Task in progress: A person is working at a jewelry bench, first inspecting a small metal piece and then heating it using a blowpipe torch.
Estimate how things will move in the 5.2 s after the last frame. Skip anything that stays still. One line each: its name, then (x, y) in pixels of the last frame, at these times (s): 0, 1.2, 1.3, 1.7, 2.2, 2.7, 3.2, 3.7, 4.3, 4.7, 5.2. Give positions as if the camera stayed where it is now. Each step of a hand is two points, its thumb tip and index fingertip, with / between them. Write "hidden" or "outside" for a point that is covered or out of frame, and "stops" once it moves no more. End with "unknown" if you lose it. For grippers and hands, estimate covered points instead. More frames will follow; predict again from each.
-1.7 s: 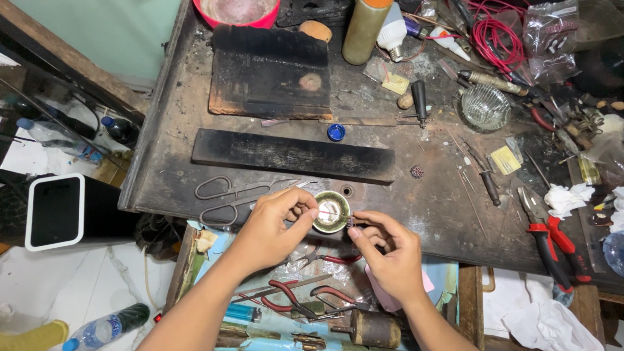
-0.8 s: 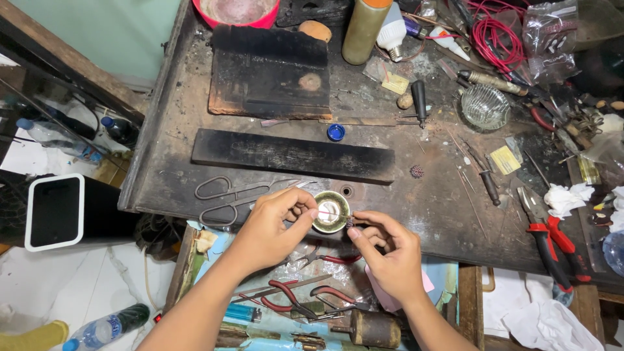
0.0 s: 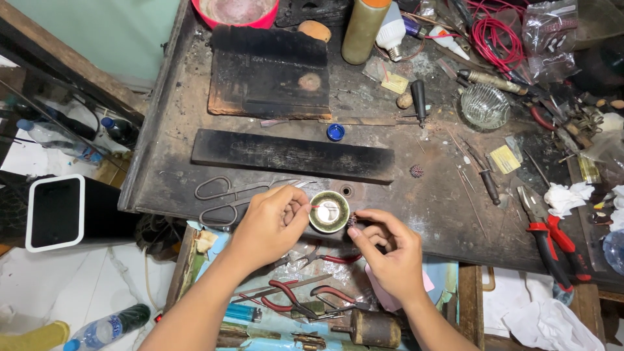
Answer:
small beaded copper jewelry piece: (352, 220) (356, 219) (356, 219) (355, 219) (356, 221) (353, 223) (360, 233) (367, 254) (364, 258) (363, 258) (369, 250)
thin red-handled metal pick: (319, 208) (321, 207) (322, 206) (321, 206) (323, 213) (327, 215) (316, 208) (317, 208) (316, 207) (316, 206) (328, 239)
left hand: (306, 209)/(306, 212) (308, 209)/(307, 212) (309, 209)/(307, 213) (309, 209)/(307, 212) (311, 214)/(312, 218) (314, 215)/(315, 220) (303, 206)/(306, 212) (304, 206)/(305, 212) (302, 206)/(304, 212) (302, 205)/(304, 211) (312, 235)/(312, 239)
right hand: (352, 232)/(357, 216) (354, 231)/(361, 217) (354, 231)/(361, 217) (353, 232)/(360, 218) (353, 232)/(360, 219) (351, 232)/(357, 221) (355, 244)/(367, 235) (366, 264)/(382, 261) (365, 266)/(373, 266) (363, 266)/(373, 266) (364, 261)/(387, 254)

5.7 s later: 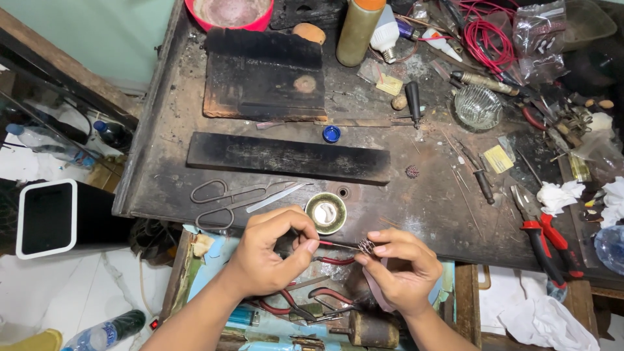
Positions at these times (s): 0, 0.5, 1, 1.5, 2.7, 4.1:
small beaded copper jewelry piece: (367, 247) (366, 247) (367, 247) (367, 246) (360, 215) (363, 222)
thin red-handled metal pick: (331, 244) (331, 242) (331, 243) (331, 243) (315, 210) (318, 209)
left hand: (314, 240)/(312, 244) (316, 239)/(314, 243) (315, 239)/(314, 243) (315, 240)/(314, 244) (298, 214)/(302, 218) (302, 214)/(305, 217)
right hand: (358, 255)/(379, 253) (358, 256)/(378, 255) (358, 256)/(379, 254) (357, 256)/(379, 255) (362, 227)/(366, 209) (356, 231)/(361, 210)

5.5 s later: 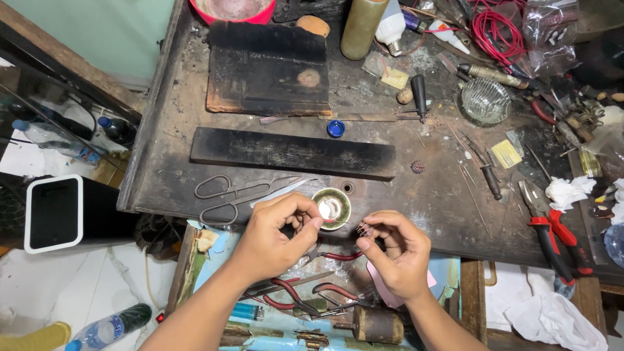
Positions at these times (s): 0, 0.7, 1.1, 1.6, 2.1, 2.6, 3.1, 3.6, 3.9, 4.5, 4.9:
thin red-handled metal pick: (332, 220) (333, 221) (333, 221) (322, 211) (319, 206) (319, 208) (322, 204) (333, 218) (338, 223) (338, 223) (329, 217)
left hand: (318, 221)/(319, 223) (319, 222)/(319, 222) (319, 221)/(319, 223) (310, 213)/(309, 217) (303, 211)/(302, 215) (305, 213)/(306, 216) (308, 208)/(307, 213) (317, 218)/(317, 221) (324, 224)/(324, 225) (324, 225)/(324, 226) (314, 218)/(315, 221)

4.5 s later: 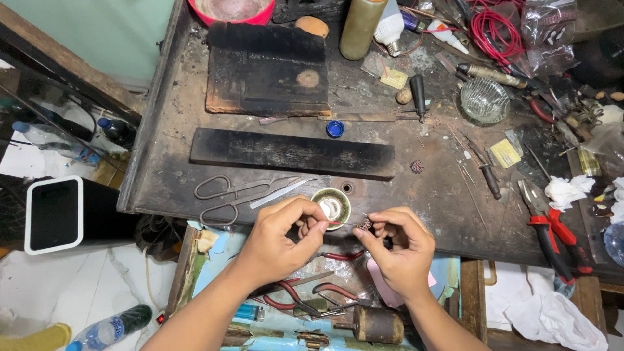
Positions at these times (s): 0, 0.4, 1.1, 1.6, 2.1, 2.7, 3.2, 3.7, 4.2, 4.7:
small beaded copper jewelry piece: (367, 224) (367, 224) (366, 226) (365, 227) (358, 239) (355, 235) stops
thin red-handled metal pick: (337, 223) (328, 217) (338, 226) (318, 210) stops
left hand: (323, 225)/(323, 226) (313, 218)/(315, 221) (322, 226)/(322, 228) (305, 213)/(304, 217) (340, 241)/(351, 228) (345, 240)/(344, 229) (345, 243)/(342, 238) (345, 244)/(343, 237) (344, 244)/(343, 237) (353, 250)/(351, 230)
right hand: (357, 231)/(370, 220) (357, 231)/(370, 220) (355, 231)/(368, 222) (354, 235)/(367, 223) (352, 246)/(359, 231) (360, 242)/(366, 234) (355, 245)/(359, 236) (356, 247)/(358, 236) (355, 246)/(361, 230) (356, 246)/(360, 237)

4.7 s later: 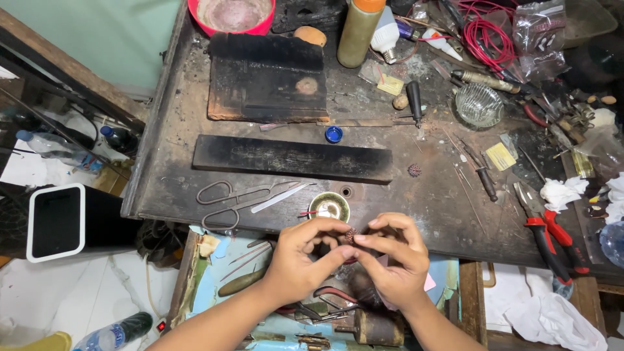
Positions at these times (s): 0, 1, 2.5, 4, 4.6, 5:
left hand: (353, 251)/(350, 232) (355, 256)/(339, 237) (339, 242)/(344, 238) (340, 243)/(344, 246) stops

